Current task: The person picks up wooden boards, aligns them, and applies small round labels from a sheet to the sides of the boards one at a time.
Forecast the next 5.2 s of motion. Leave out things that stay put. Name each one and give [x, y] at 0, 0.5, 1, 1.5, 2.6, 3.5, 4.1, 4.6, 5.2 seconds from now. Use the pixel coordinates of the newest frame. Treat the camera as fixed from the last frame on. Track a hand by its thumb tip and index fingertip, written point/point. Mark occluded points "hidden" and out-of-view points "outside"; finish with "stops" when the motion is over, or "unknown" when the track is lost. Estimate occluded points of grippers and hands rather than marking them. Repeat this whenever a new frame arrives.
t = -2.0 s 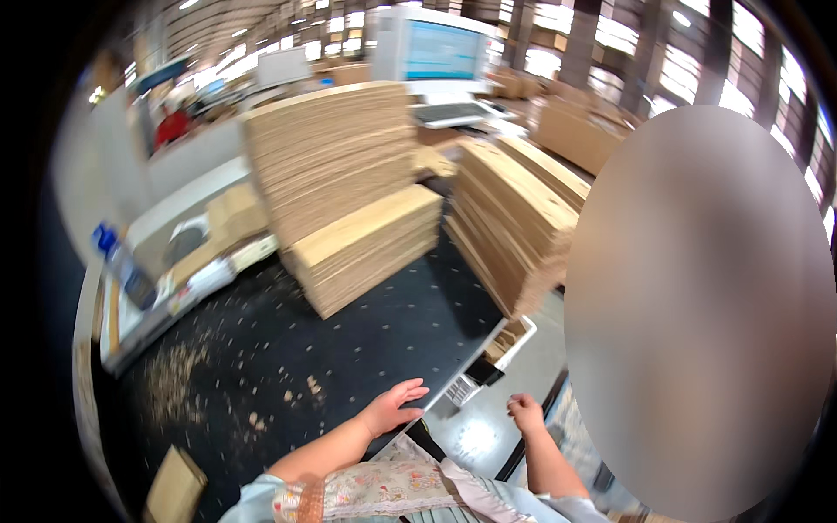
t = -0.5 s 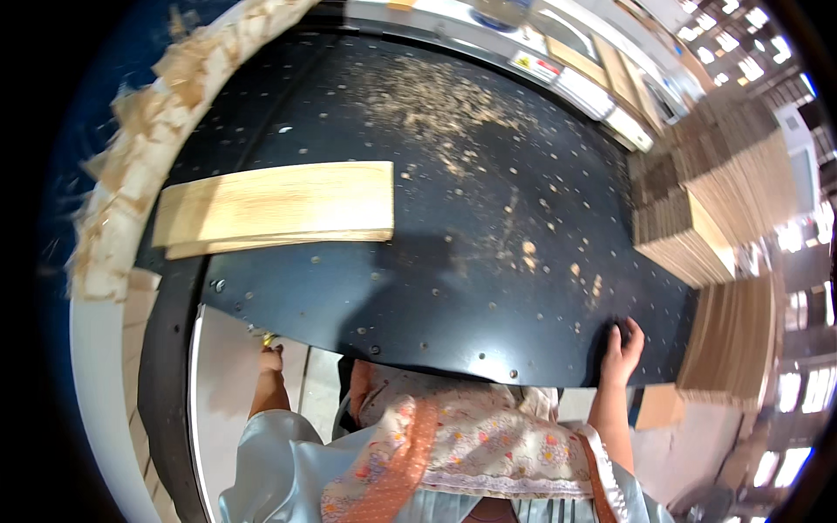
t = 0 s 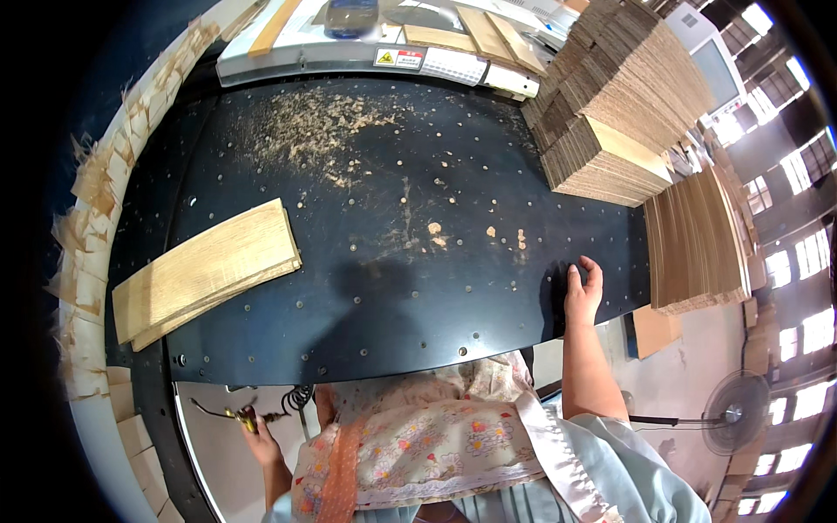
air blow gun with coiled hose: [243, 417] [371, 384] [224, 442] [226, 413] [217, 417] hidden hidden hidden hidden
left hand: [257, 418]/[247, 408] [369, 397]/[353, 379] [237, 468]/[215, 457] [239, 440]/[223, 433] [229, 415]/[223, 410] [305, 403]/[321, 398] [487, 263]/[495, 258] [487, 252]/[495, 252] [491, 253]/[498, 252]
right hand: [573, 269]/[582, 259] [565, 265]/[573, 257] [562, 267]/[571, 257] [565, 269]/[572, 258] [566, 271]/[569, 262] [535, 213]/[538, 202] [472, 99]/[481, 97] [505, 98]/[503, 105] [528, 84]/[535, 84]

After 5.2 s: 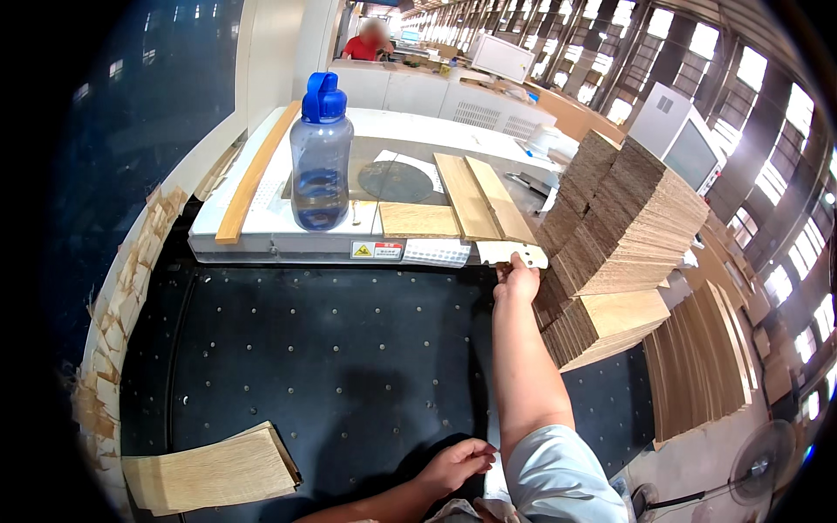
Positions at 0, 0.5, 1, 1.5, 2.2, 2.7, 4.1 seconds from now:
sheet of round labels with yellow backing: [509, 254] [521, 383] [567, 472] [605, 480] [643, 477] [649, 484] [657, 511]
left hand: [488, 457]/[495, 452] [483, 470]/[496, 423] [540, 490]/[540, 465] [581, 500]/[588, 458] [610, 502]/[621, 479] [629, 486]/[636, 477] [659, 497]/[650, 497]
right hand: [516, 253]/[523, 250] [529, 434]/[531, 411] [575, 505]/[576, 481] [602, 502]/[612, 481] [624, 515]/[639, 499] [651, 502]/[659, 492] [664, 513]/[662, 512]

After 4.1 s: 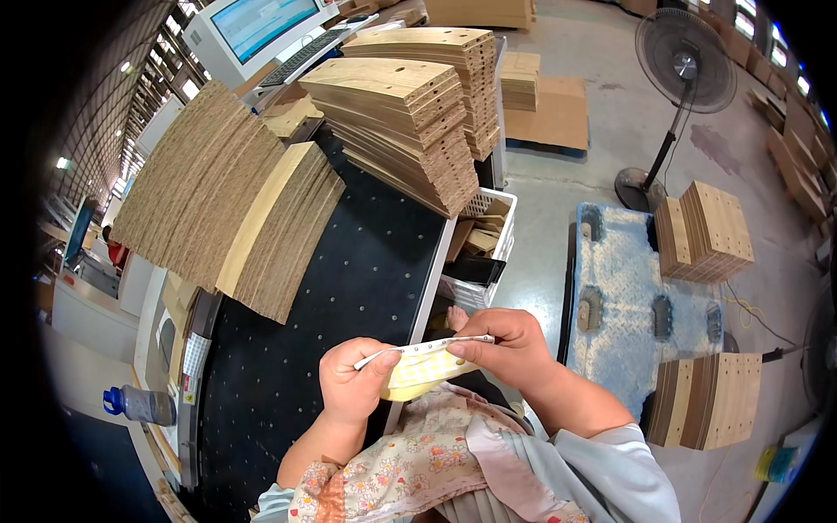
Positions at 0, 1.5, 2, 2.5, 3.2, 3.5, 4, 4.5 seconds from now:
sheet of round labels with yellow backing: [426, 363] [413, 364] [409, 368] [416, 379] [415, 376] stops
left hand: [393, 356]/[392, 358] [363, 350]/[357, 358] [376, 351]/[373, 334] [375, 358]/[378, 360] [373, 362]/[365, 347] [383, 366]/[379, 355] [386, 391]/[383, 379] [398, 403]/[384, 389]
right hand: [453, 350]/[456, 347] [464, 331]/[474, 333] [456, 361]/[472, 353] [458, 360]/[472, 354] [460, 357]/[472, 350] [459, 360]/[471, 353] [452, 355]/[461, 347] [457, 357]/[458, 350]

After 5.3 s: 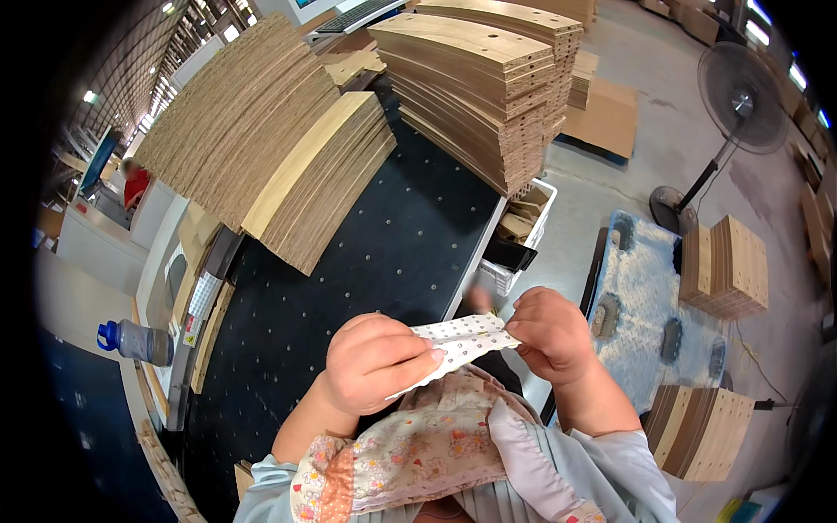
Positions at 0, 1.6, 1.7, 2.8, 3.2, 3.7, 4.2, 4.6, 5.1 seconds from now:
sheet of round labels with yellow backing: [460, 343] [405, 366] [404, 366] [306, 380] [314, 374] [306, 378] [307, 374] [305, 376] [269, 358]
small round white label: hidden hidden hidden [228, 327] [228, 327] [234, 336] [240, 346] [264, 386] hidden
left hand: [431, 365]/[437, 354] [406, 349]/[407, 347] [404, 349]/[405, 349] [279, 387]/[268, 370] [241, 329]/[237, 326] [240, 324]/[243, 325] [239, 344]/[239, 342] [262, 385]/[262, 385] [309, 370]/[310, 365]
right hand: [508, 340]/[512, 331] [435, 337]/[435, 331] [435, 337]/[434, 330] [333, 359]/[332, 351] [347, 357]/[348, 352] [346, 364]/[346, 363] [343, 361]/[341, 353] [337, 349]/[322, 312] [304, 355]/[285, 336]

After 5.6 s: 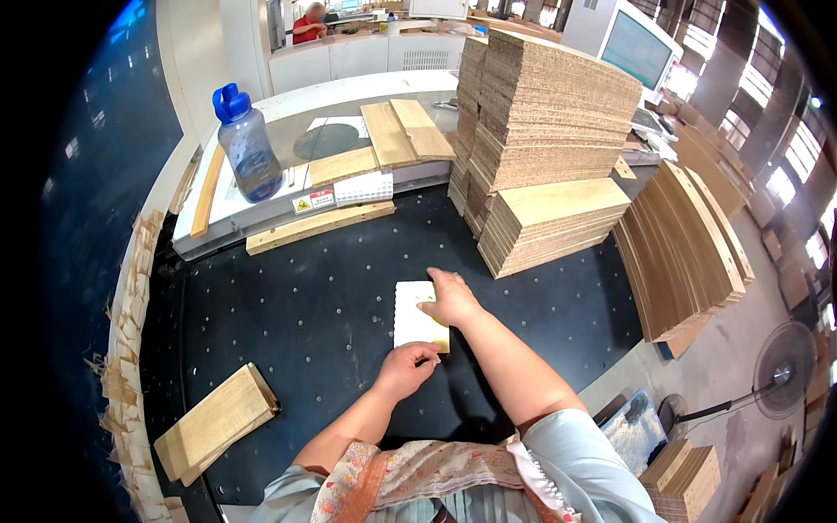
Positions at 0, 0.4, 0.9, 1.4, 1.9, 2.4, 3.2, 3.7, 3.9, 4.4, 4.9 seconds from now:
sheet of round labels with yellow backing: [420, 316] [449, 322] [456, 323] [449, 340] [471, 332] [461, 346] stops
small round white label: hidden hidden hidden hidden hidden hidden [426, 348] [468, 327] [487, 319] [482, 321] [472, 317]
long plain wooden board: [564, 200] [564, 200] [561, 199] [511, 253] [466, 268] [445, 301] [440, 307] stops
pair of long wooden boards with drilled holes: [320, 226] [320, 226] [320, 226] [320, 226] [320, 226] [320, 226] [320, 226] [320, 226] [320, 230] [332, 246] [339, 240]
left hand: [433, 363]/[436, 358] [434, 360]/[436, 356] [437, 361]/[438, 358] [438, 365]/[439, 362] [452, 370]/[452, 358] [451, 371]/[452, 359] [422, 352]/[424, 349] [295, 257]/[275, 246] [251, 246]/[236, 251] [329, 260]/[302, 233] [335, 276]/[314, 241]
right hand: [427, 304]/[433, 272] [466, 309]/[470, 297] [517, 235]/[529, 213] [472, 333]/[469, 319] [351, 341]/[350, 333] [345, 334]/[344, 323] [432, 354]/[435, 350] [471, 334]/[475, 335] [488, 324]/[493, 323] [484, 327]/[488, 326] [472, 323]/[476, 322]

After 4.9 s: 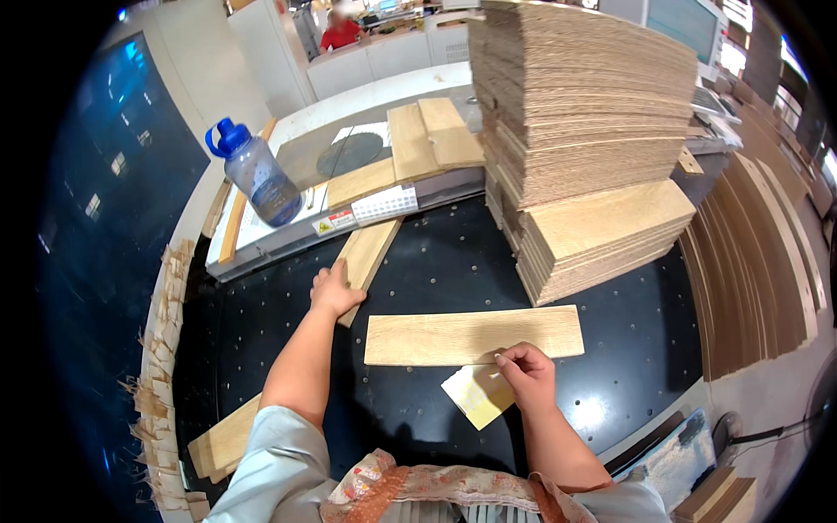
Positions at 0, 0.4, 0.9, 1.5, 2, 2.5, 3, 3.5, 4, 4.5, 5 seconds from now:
small round white label: [498, 356] [501, 351] [519, 343] [521, 347] [534, 353] [539, 352] [537, 351] [528, 358] [510, 357] [506, 379] [572, 499]
pair of long wooden boards with drilled holes: [365, 261] [394, 298] [419, 361] stops
pair of short wooden boards: [229, 438] [229, 438] [238, 436] [247, 392] [273, 289] [265, 275] [255, 278] [256, 278] [255, 277] [256, 320] [256, 320]
left hand: [362, 299]/[341, 261] [361, 361]/[342, 311] [282, 454]/[257, 392] [245, 432]/[228, 375] [270, 306]/[273, 270] [276, 270]/[271, 274] [268, 270]/[264, 277] [269, 270]/[266, 274] [261, 272]/[263, 273] [433, 390]/[434, 380] [560, 501]/[563, 495]
right hand: [500, 361]/[504, 360] [501, 351]/[505, 352] [521, 345]/[525, 344] [525, 350]/[528, 351] [536, 355]/[541, 357] [540, 355]/[545, 357] [541, 356]/[545, 358] [530, 363]/[535, 362] [513, 361]/[516, 362] [508, 384]/[510, 383] [580, 506]/[577, 503]

